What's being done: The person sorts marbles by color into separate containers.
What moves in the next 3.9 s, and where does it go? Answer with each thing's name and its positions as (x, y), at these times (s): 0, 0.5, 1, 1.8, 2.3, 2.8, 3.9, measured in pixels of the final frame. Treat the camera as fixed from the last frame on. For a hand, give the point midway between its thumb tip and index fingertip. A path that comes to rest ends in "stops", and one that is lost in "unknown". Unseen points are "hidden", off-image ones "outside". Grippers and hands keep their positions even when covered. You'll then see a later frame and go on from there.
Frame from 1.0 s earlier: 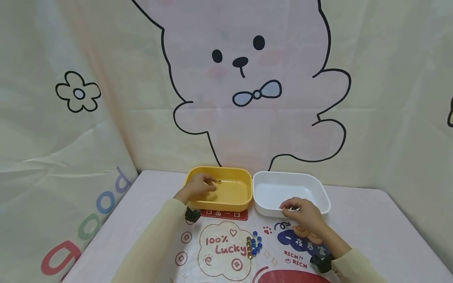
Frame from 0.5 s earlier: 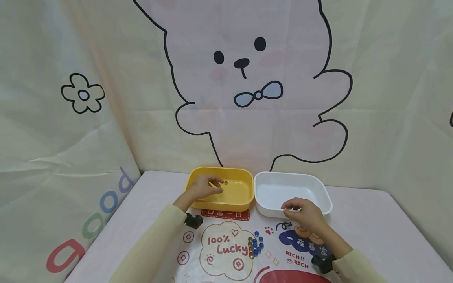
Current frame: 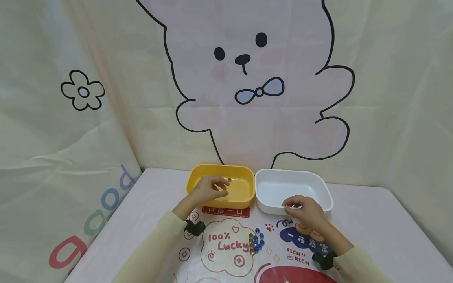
left hand: (231, 191) (239, 202) (245, 213) (253, 233) (254, 236) stops

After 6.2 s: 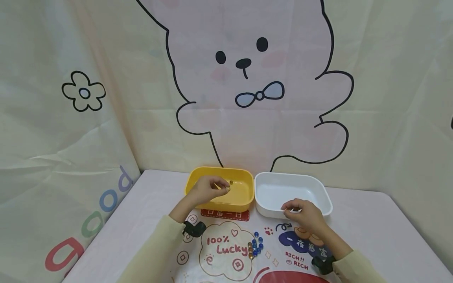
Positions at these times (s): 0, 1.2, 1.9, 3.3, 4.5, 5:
amber glass marble: (229, 189) (220, 189) (219, 191) (222, 181) stops
left hand: (231, 191) (224, 189) (222, 190) (221, 186) (235, 199) (242, 216)

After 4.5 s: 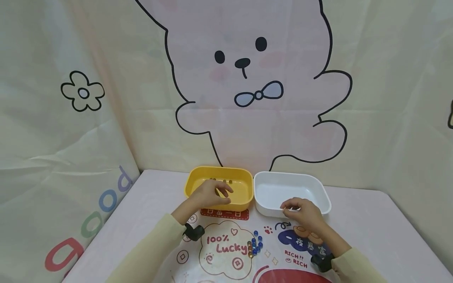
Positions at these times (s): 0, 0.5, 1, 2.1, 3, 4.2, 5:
amber glass marble: (249, 244) (249, 244) (249, 244) (249, 244) (249, 242) (250, 243) (247, 230)
left hand: (234, 199) (242, 215) (248, 231) (251, 246) (251, 246) (251, 245) (250, 233)

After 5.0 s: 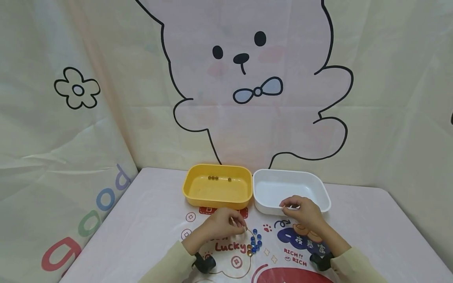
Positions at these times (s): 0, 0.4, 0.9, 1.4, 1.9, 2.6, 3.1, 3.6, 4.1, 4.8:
amber glass marble: (246, 229) (243, 217) (237, 203) (233, 189) (225, 188) (221, 187) (218, 189) (218, 189) (218, 189) (220, 185)
left hand: (249, 232) (246, 220) (240, 205) (235, 193) (227, 190) stops

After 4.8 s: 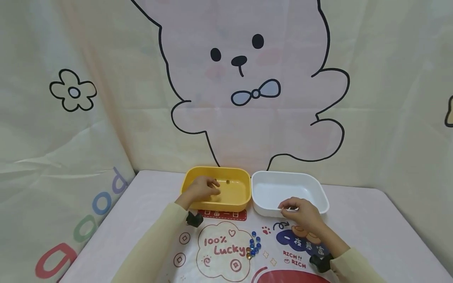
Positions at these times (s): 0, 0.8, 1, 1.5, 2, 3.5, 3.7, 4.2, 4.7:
left hand: (223, 191) (227, 195) (230, 198) (237, 210) (245, 225) (252, 251) stops

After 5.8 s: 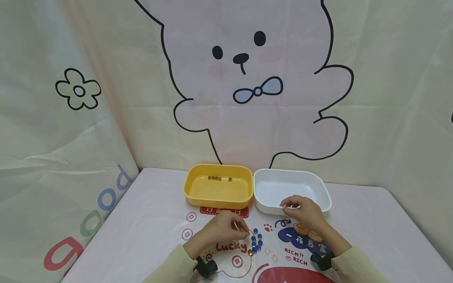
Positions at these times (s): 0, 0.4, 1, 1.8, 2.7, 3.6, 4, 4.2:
amber glass marble: (248, 234) (244, 225) (235, 211) (228, 195) (224, 182) (220, 186) stops
left hand: (251, 236) (247, 228) (238, 213) (231, 197) (227, 184) (224, 186) stops

